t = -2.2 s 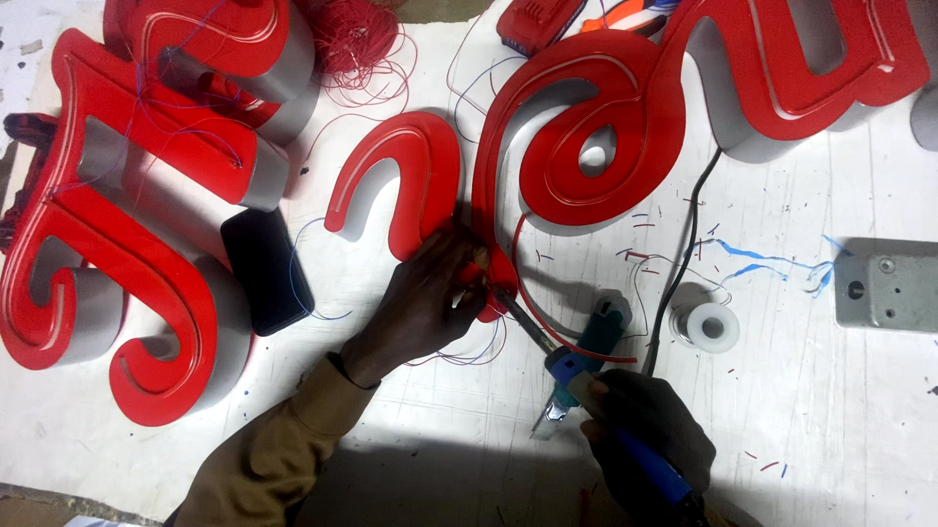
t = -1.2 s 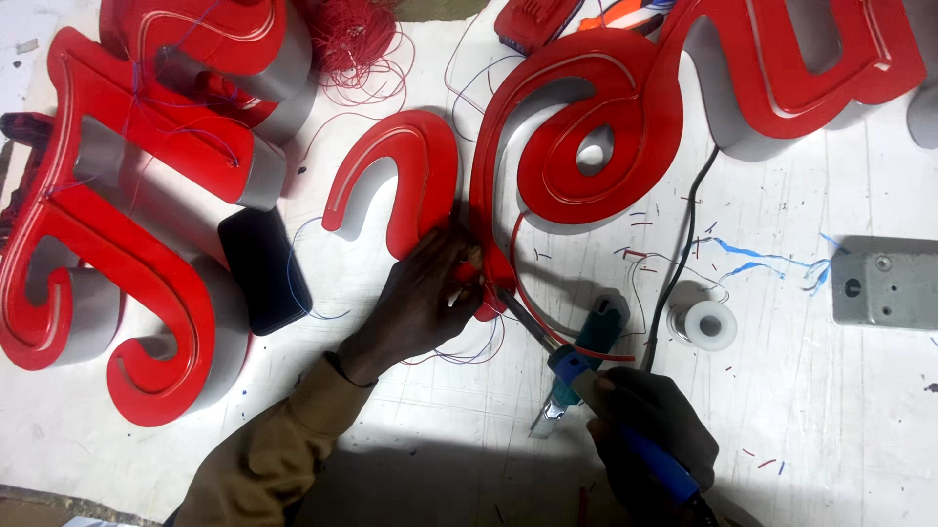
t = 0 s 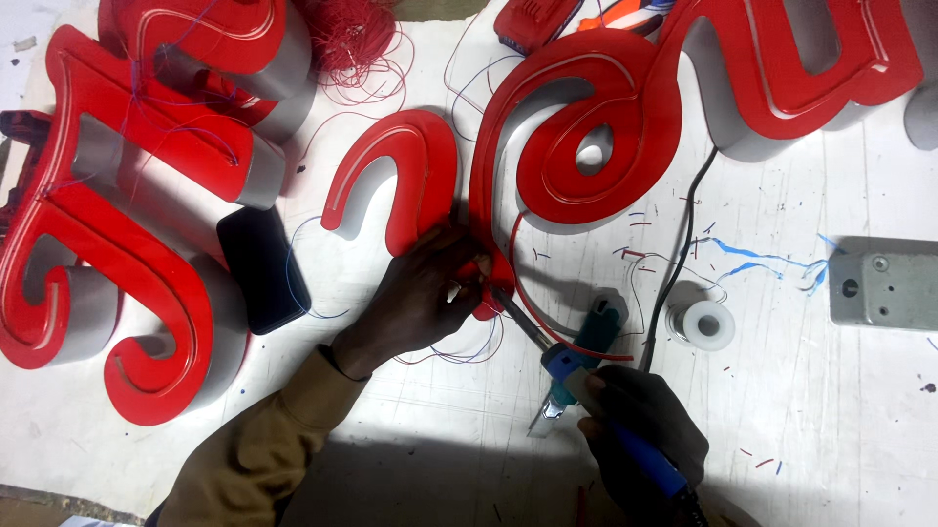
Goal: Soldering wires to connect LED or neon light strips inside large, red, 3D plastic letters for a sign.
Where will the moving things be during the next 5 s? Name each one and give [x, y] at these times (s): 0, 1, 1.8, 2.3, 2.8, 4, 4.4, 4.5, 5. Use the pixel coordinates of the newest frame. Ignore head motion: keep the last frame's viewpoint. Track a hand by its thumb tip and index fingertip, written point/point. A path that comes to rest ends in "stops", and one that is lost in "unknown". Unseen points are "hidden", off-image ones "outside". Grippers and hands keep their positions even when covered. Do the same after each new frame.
blue-handled soldering iron: [582, 384] [579, 384] [666, 348] [534, 213] [546, 210] [615, 332] [631, 336] [634, 337] [653, 341]
thin red and blue wire pair: [466, 346] [467, 346] [465, 347] [455, 355] [450, 357] [467, 348] stops
left hand: [480, 282]/[481, 280] [479, 284]/[482, 281] [482, 278]/[477, 244] [479, 284]/[467, 231] [479, 295]/[466, 241] [481, 283]/[483, 257] [484, 277]/[490, 254] stops
right hand: [588, 417]/[600, 385] [586, 418]/[595, 382] [623, 388]/[633, 356] [471, 269]/[491, 265] [465, 268]/[489, 259] [597, 406]/[614, 333] unknown

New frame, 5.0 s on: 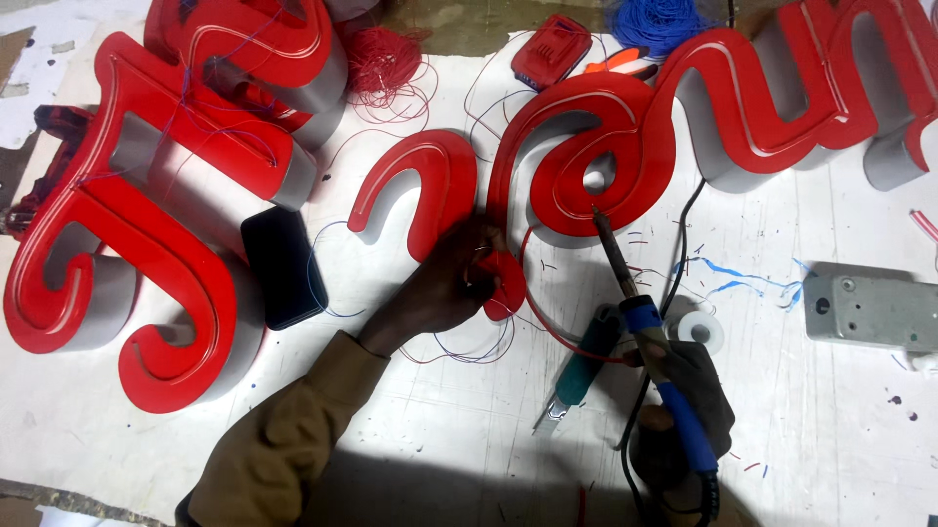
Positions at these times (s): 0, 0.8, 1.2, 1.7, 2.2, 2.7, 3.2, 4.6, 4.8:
blue-handled soldering iron: [651, 340] [628, 339] [607, 298] [551, 221] [560, 230] [610, 300] [616, 374] [573, 392] [570, 391]
thin red and blue wire pair: [478, 346] [477, 345] [476, 348] [459, 352] [465, 352] [470, 349] [475, 345] stops
right hand: outside/[645, 478] [634, 404]/[630, 347] [571, 333]/[562, 325] [492, 260]/[506, 262] [503, 264]/[520, 260] [556, 335]/[568, 341] [624, 438]/[611, 382] [584, 431]/[575, 400] [576, 425]/[569, 393]

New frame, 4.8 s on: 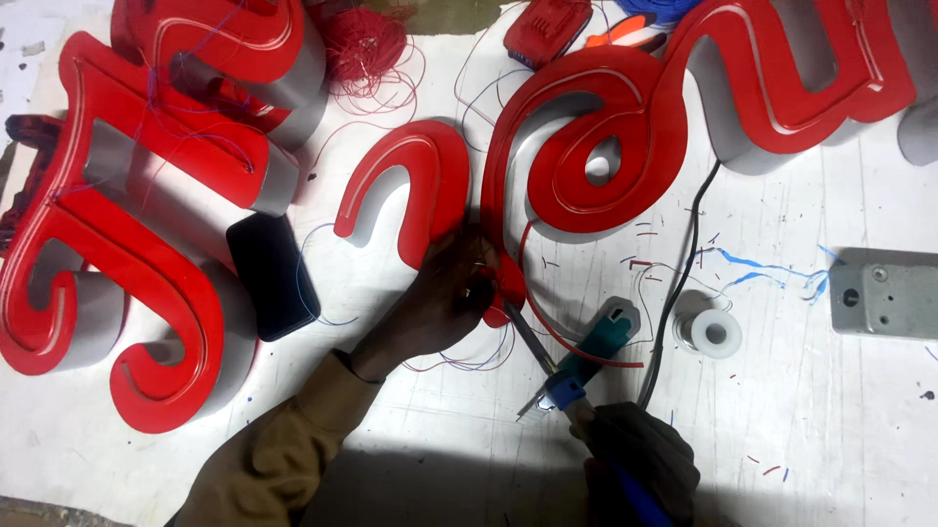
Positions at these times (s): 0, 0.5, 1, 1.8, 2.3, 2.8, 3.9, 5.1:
blue-handled soldering iron: [577, 410] [578, 411] [594, 297] [549, 231] [599, 298] [624, 390] [602, 400] [600, 398]
right hand: [586, 447]/[577, 412] [578, 430]/[571, 396] [576, 335]/[561, 333] [510, 279]/[514, 270] [583, 327]/[581, 328] [653, 447]/[636, 393] [624, 443]/[610, 406] [625, 447]/[609, 407]

